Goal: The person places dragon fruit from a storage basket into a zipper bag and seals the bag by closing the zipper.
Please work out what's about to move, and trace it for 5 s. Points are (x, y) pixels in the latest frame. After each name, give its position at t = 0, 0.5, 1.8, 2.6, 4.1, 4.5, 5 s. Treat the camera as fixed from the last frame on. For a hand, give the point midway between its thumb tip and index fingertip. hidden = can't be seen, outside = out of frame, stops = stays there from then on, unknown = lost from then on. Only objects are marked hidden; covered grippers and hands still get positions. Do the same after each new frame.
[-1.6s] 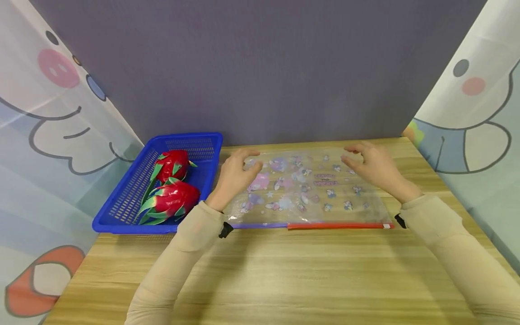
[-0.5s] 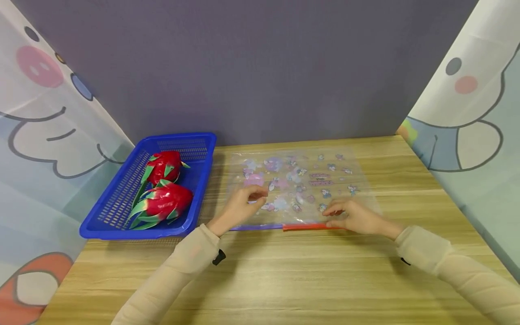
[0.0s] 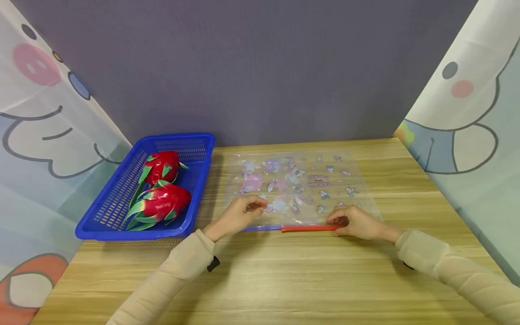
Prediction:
clear bag with red zipper: (328, 190) (328, 190) (326, 189) (318, 177) (304, 176) (300, 178) (292, 180)
left hand: (265, 210) (268, 218) (267, 222) (268, 212) (280, 173) (271, 172) (255, 172)
right hand: (332, 234) (333, 235) (332, 230) (325, 204) (289, 181) (291, 177) (302, 165)

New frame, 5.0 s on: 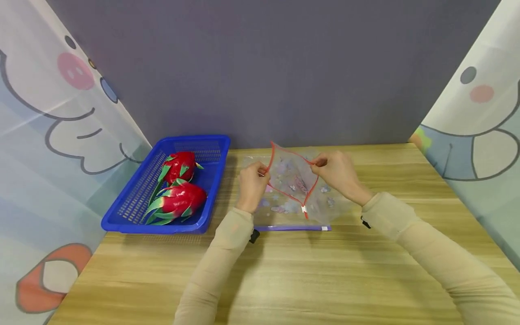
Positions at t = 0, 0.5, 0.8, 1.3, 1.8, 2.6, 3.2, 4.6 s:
clear bag with red zipper: (304, 181) (304, 181) (303, 179) (313, 168) (308, 175) (308, 175) (312, 177) (316, 174)
left hand: (268, 173) (267, 174) (265, 173) (260, 172) (266, 176) (277, 177) (268, 195) (167, 189)
right hand: (314, 166) (316, 163) (319, 160) (335, 143) (323, 151) (318, 157) (317, 161) (323, 159)

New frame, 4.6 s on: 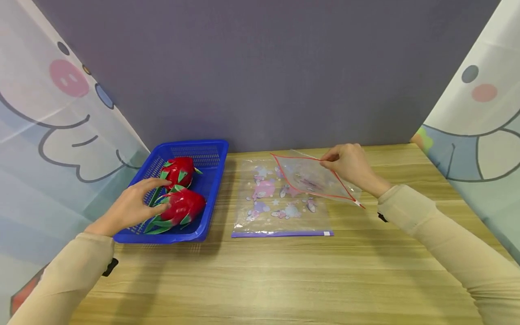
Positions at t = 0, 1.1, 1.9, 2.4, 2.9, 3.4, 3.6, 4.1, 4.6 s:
red dragon fruit: (180, 208) (179, 207) (180, 206) (180, 205) (180, 205) (178, 198) (176, 194) (174, 186) (174, 174)
left hand: (164, 197) (170, 208) (172, 209) (173, 207) (171, 207) (171, 201) (169, 197) (166, 188) (166, 176)

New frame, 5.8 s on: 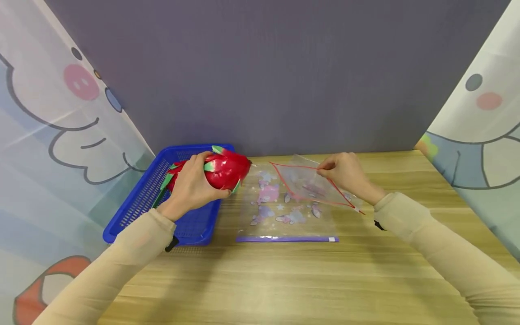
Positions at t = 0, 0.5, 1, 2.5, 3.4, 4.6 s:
clear bag with red zipper: (315, 184) (315, 183) (314, 183) (318, 186) (326, 188) (328, 185)
red dragon fruit: (223, 172) (242, 172) (259, 170) (284, 180) (293, 197) (298, 208)
left hand: (217, 173) (236, 173) (255, 171) (281, 181) (290, 199) (299, 212)
right hand: (320, 172) (318, 170) (315, 170) (309, 167) (306, 166) (303, 163)

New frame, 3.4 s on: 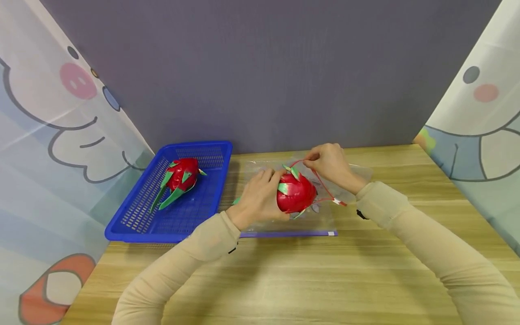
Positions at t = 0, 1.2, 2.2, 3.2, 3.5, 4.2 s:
red dragon fruit: (292, 193) (297, 204) (290, 185) (299, 192) (298, 190) (293, 191)
left hand: (289, 195) (298, 208) (289, 187) (297, 189) (299, 191) (286, 190)
right hand: (305, 162) (302, 160) (294, 162) (301, 158) (302, 156) (305, 156)

